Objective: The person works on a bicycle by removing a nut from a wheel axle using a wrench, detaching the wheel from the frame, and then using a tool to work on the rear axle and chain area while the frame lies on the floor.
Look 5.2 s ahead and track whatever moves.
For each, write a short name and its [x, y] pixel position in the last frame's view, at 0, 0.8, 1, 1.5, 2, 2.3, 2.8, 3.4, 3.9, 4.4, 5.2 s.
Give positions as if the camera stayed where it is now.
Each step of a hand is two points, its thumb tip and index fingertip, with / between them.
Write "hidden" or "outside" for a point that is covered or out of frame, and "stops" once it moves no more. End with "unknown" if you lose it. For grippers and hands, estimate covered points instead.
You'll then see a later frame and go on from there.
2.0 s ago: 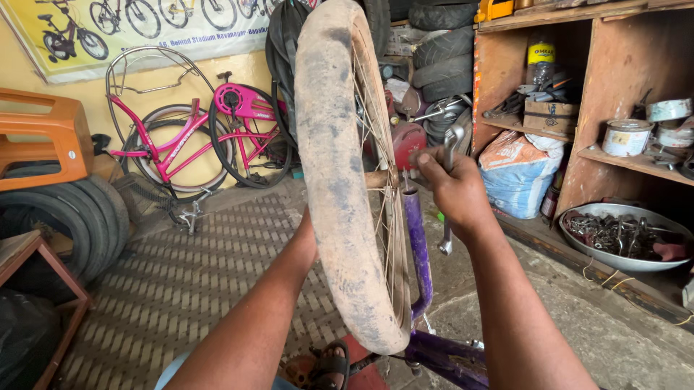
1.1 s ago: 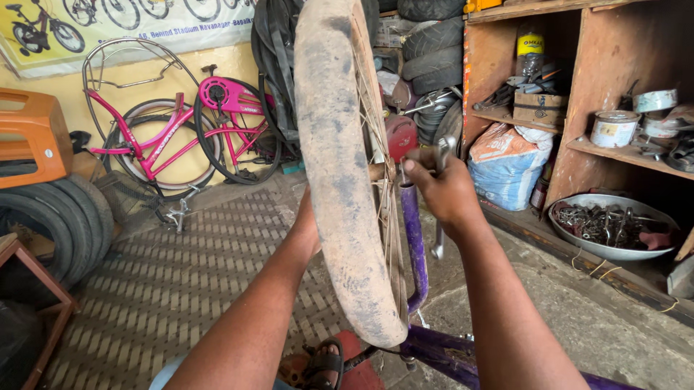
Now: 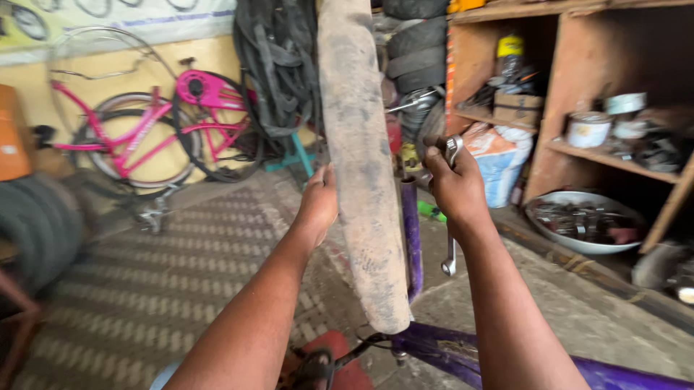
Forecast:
dusty spoked front bicycle wheel: [363, 163] [383, 145] [384, 143] [407, 149] [392, 88] [318, 70] [201, 129] [170, 189] [194, 236] [209, 223] [222, 220]
long silver ring wrench: [451, 206] [465, 103] [498, 95] [544, 193] [548, 130] [482, 48] [228, 109] [176, 167] [229, 240] [266, 290] [266, 290]
small metal axle nut: hidden hidden hidden hidden hidden hidden hidden hidden hidden [256, 207] [277, 212]
left hand: [332, 165]/[331, 164] [342, 167]/[359, 169] [348, 170]/[360, 180] [364, 173]/[366, 182] [347, 131]/[360, 147] [288, 124]/[307, 127] [211, 180]/[234, 187] [174, 223]/[203, 218] [197, 235]/[211, 237] [207, 234]/[223, 236] [217, 222]/[241, 230]
right hand: [430, 148]/[423, 148] [410, 102]/[452, 73] [458, 86]/[491, 71] [501, 166]/[524, 159] [498, 118]/[543, 101] [439, 62]/[496, 29] [273, 124]/[284, 90] [191, 189]/[215, 153] [349, 290]/[360, 291] [262, 212]/[266, 199] [271, 220]/[274, 206]

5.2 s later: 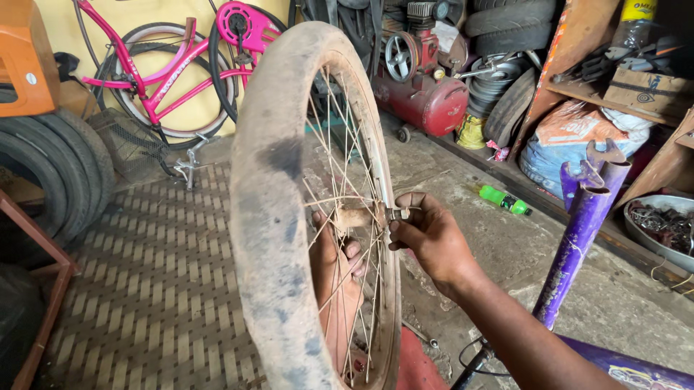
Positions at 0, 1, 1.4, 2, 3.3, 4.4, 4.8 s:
small metal axle nut: [401, 214] [398, 207] [399, 210] [378, 208] [399, 213] [393, 198] [388, 203]
left hand: [319, 218]/[343, 228] [322, 219]/[342, 233] [320, 236]/[341, 243] [314, 239]/[338, 249] [329, 221]/[352, 233] [320, 214]/[352, 226] [318, 218]/[350, 229]
right hand: [393, 225]/[396, 205] [390, 218]/[393, 223] [396, 218]/[386, 226] [424, 209]/[414, 218] [451, 177]/[442, 180] [419, 203]/[406, 207] [396, 212]/[407, 186]

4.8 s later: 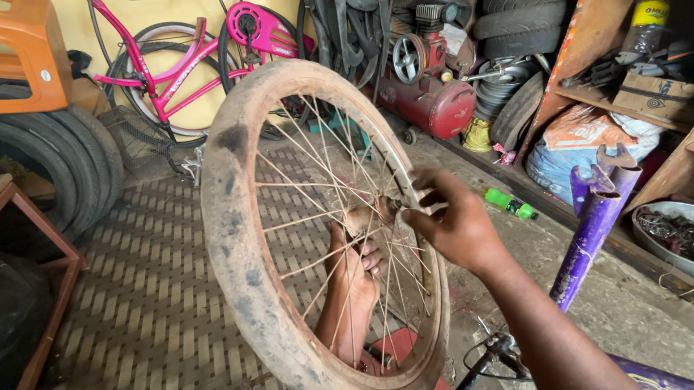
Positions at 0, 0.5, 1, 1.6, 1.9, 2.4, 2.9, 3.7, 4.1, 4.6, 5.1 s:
dusty spoked front bicycle wheel: [331, 225] [331, 224] [327, 227] [369, 221] [325, 249] [308, 282] [320, 298] stops
left hand: [327, 221]/[359, 232] [328, 221]/[360, 231] [322, 222]/[353, 234] [335, 214]/[319, 206] [306, 243]/[286, 242] [275, 281]/[264, 271] [344, 264]/[335, 253] [632, 304]/[605, 271] [544, 239]/[546, 229] [544, 247]/[543, 233] [557, 246]/[556, 238]
right hand: [407, 215]/[417, 188] [406, 221]/[406, 208] [409, 211]/[420, 174] [456, 178]/[458, 172] [353, 231]/[369, 213] [350, 283]/[368, 277] [376, 231]/[381, 219] outside outside [572, 254]/[588, 253] [693, 234]/[676, 231]

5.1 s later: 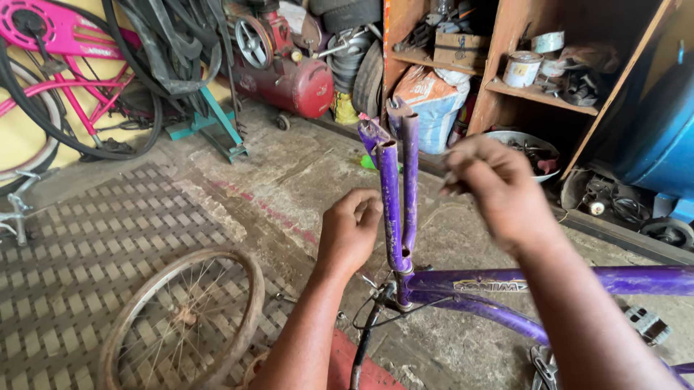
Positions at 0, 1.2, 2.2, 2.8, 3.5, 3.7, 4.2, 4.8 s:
purple bicycle frame with rear wheel: [596, 282] [596, 282] [644, 346] [552, 285] [546, 273] stops
left hand: [380, 205]/[380, 196] [499, 84]/[478, 74] [636, 322]/[621, 297] [551, 241]/[538, 207] [360, 226]/[352, 223] [306, 262]/[301, 261] [303, 315]/[302, 306] [288, 309]/[288, 307]
right hand: [460, 166]/[450, 166] outside outside outside [452, 231]/[464, 208] [362, 237]/[367, 214] [310, 249]/[311, 222] [336, 254]/[335, 225]

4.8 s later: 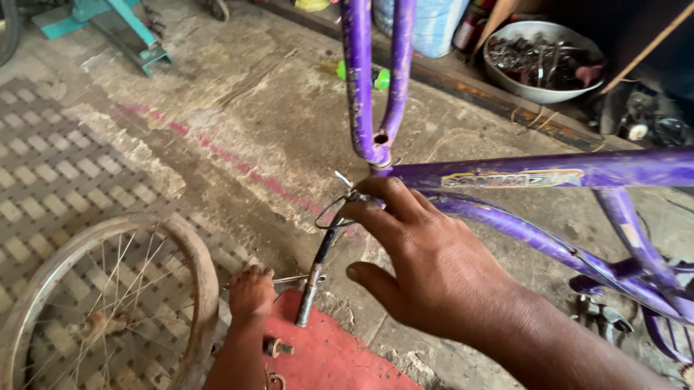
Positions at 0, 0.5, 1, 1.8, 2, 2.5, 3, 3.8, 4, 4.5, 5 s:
long silver ring wrench: [280, 282] [415, 219] hidden outside outside outside outside outside outside outside outside
left hand: [268, 278]/[268, 273] [399, 239]/[383, 233] unknown
right hand: [352, 273]/[346, 210] [571, 301]/[577, 222] unknown

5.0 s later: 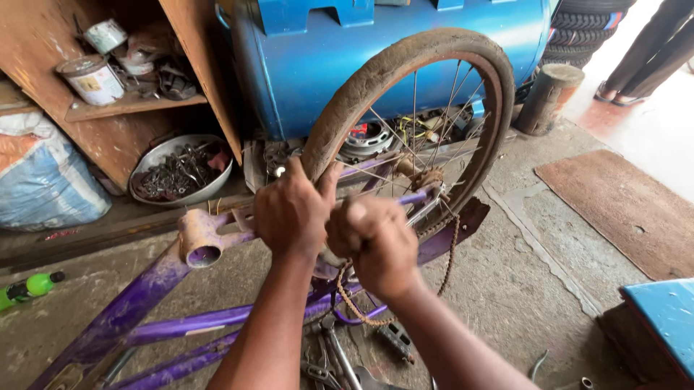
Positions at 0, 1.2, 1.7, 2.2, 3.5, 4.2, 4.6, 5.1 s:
long silver ring wrench: [399, 225] [384, 235] [389, 234] [422, 251] [476, 183] [422, 211] [488, 156] [387, 235]
left hand: [340, 165]/[302, 176] [311, 149]/[303, 171] [332, 166]/[296, 165] [336, 180]/[295, 179] [331, 172]/[294, 173] [316, 160]/[296, 171] [319, 159]/[297, 171] [312, 160]/[296, 174]
right hand: [366, 221]/[372, 256] [334, 254]/[336, 265] [341, 265]/[362, 290] [395, 281]/[402, 284] [455, 212]/[445, 205] [405, 237]/[399, 238] [457, 188]/[452, 189] [395, 223]/[394, 226]

